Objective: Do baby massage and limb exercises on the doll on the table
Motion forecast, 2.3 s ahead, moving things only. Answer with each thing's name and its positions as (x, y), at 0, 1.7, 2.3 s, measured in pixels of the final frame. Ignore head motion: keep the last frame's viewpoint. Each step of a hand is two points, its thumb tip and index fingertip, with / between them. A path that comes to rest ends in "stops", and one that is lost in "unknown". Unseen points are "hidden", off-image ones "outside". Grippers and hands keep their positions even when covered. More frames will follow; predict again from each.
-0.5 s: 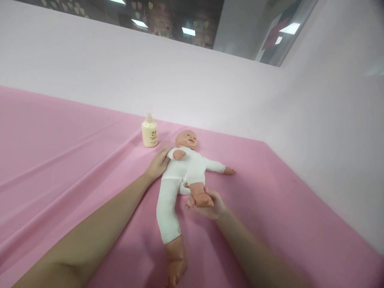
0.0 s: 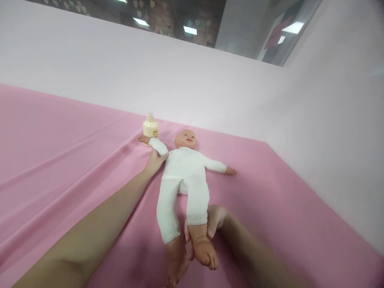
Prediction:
left hand: (167, 154)/(163, 146) (171, 156)/(174, 148) (167, 153)/(171, 149)
right hand: (212, 240)/(188, 240) (211, 186)/(197, 191) (207, 201)/(185, 203)

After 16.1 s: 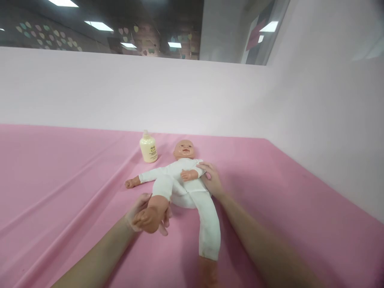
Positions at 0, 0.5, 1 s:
right hand: (202, 174)/(197, 167) (215, 165)/(221, 157) (203, 171)/(201, 163)

